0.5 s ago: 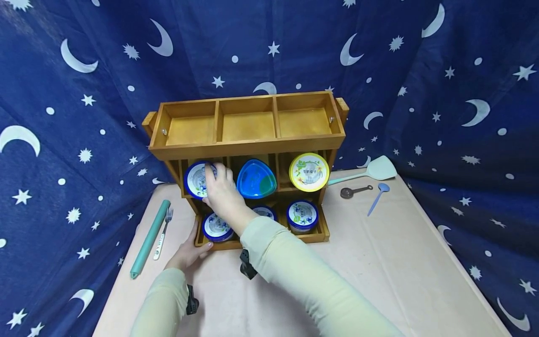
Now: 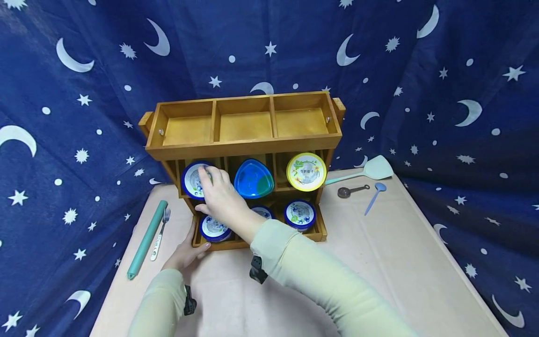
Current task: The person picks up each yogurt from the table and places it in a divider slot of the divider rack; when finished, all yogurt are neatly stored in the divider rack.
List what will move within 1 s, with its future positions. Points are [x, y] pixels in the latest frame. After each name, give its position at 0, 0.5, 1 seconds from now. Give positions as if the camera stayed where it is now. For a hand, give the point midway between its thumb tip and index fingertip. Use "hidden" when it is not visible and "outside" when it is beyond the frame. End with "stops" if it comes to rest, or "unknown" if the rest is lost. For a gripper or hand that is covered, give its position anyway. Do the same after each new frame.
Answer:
right hand: [200, 189] [218, 191] [255, 190]

